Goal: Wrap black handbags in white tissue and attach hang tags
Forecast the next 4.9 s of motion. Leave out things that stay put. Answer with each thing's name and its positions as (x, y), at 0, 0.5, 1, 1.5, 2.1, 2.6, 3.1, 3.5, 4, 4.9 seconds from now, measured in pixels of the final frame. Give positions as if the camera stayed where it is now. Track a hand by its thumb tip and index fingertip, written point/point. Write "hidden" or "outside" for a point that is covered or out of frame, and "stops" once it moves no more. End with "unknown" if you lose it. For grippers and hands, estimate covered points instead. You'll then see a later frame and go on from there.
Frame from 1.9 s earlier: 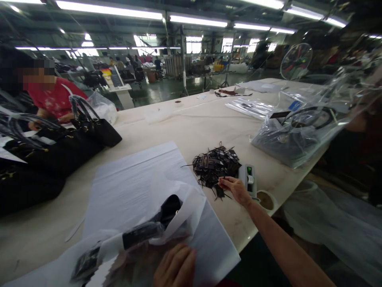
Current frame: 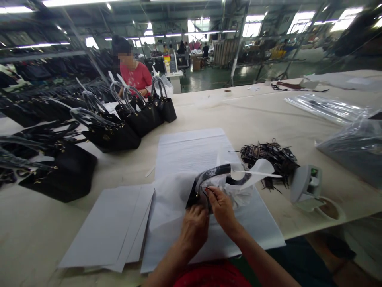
white tissue sheet: (182, 203) (226, 201) (226, 201) (226, 201) (226, 201) (226, 201) (226, 201) (226, 201) (226, 201) (217, 203)
black and gold hang tag with cord: (210, 203) (208, 208) (214, 230) (219, 227) (206, 221) (211, 223) (204, 204) (203, 201) (202, 202) (204, 206)
left hand: (203, 214)/(208, 210) (196, 191)/(199, 194) (188, 196)/(190, 202) (199, 212)/(196, 214) (196, 234)/(194, 230) (192, 237)/(192, 233) (201, 243)/(204, 230) (199, 237)/(204, 219) (198, 224)/(200, 219) (186, 226)/(186, 209)
right hand: (207, 191)/(204, 192) (201, 191)/(196, 192) (203, 206)/(204, 206) (213, 222)/(210, 209) (209, 238)/(203, 229) (215, 238)/(209, 229) (202, 214)/(205, 211) (206, 209)/(197, 221) (198, 226)/(198, 230) (196, 224)/(196, 226)

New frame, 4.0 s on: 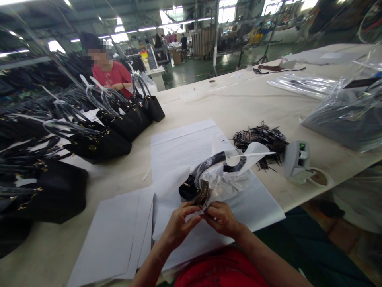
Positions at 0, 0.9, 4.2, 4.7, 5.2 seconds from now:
black handbag with wrapped handles: (211, 179) (209, 182) hidden hidden (342, 140)
white tissue sheet: (227, 187) (216, 192) hidden hidden (362, 152)
black handbag with gold emblem: (100, 143) (100, 143) (97, 139) (106, 148) (184, 169)
left hand: (201, 216)/(203, 211) (190, 220)/(187, 204) (68, 127)/(62, 123) (82, 114)/(74, 116) (172, 122)/(162, 122)

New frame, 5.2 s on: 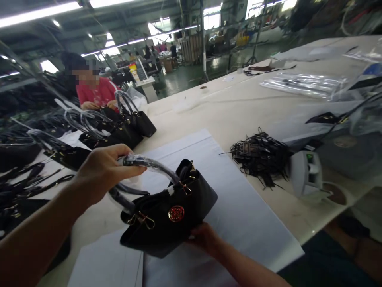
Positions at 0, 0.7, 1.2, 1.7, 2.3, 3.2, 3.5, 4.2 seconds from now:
black handbag with gold emblem: (172, 214) hidden hidden (191, 185) (191, 185) (191, 185) (191, 185) (204, 224)
white tissue sheet: (230, 211) (230, 211) (230, 211) (230, 211) (216, 224) (210, 220) (209, 216) (225, 241)
right hand: (194, 233)/(187, 221) (222, 206)/(221, 201) (341, 203)/(334, 191) (254, 272)/(248, 262) (232, 279)/(222, 259) (199, 194)/(199, 197) (186, 182)/(184, 167) (201, 231)/(212, 225)

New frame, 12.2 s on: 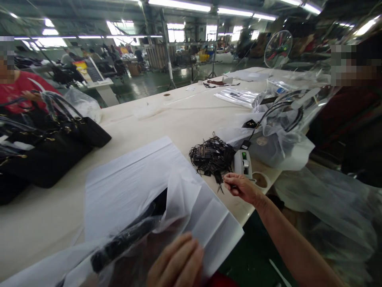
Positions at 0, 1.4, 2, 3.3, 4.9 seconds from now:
black handbag with gold emblem: hidden (112, 268) (121, 255) stops
black and gold hang tag with cord: (219, 179) outside (125, 268) outside outside
right hand: (224, 179)/(226, 182) outside/(162, 270) (112, 270)/(117, 263) (110, 271)/(112, 265) unknown

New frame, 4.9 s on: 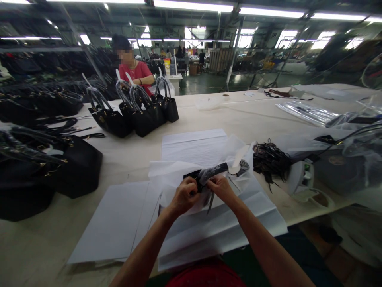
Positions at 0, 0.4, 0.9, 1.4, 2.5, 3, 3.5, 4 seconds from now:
black and gold hang tag with cord: (210, 202) (220, 214) (214, 210) (210, 196) (209, 191) (210, 193) (208, 190) (206, 190)
left hand: (197, 193)/(194, 197) (197, 189)/(193, 192) (200, 200)/(199, 207) (201, 217)/(203, 212) (205, 198)/(206, 195) (206, 197)/(204, 195) stops

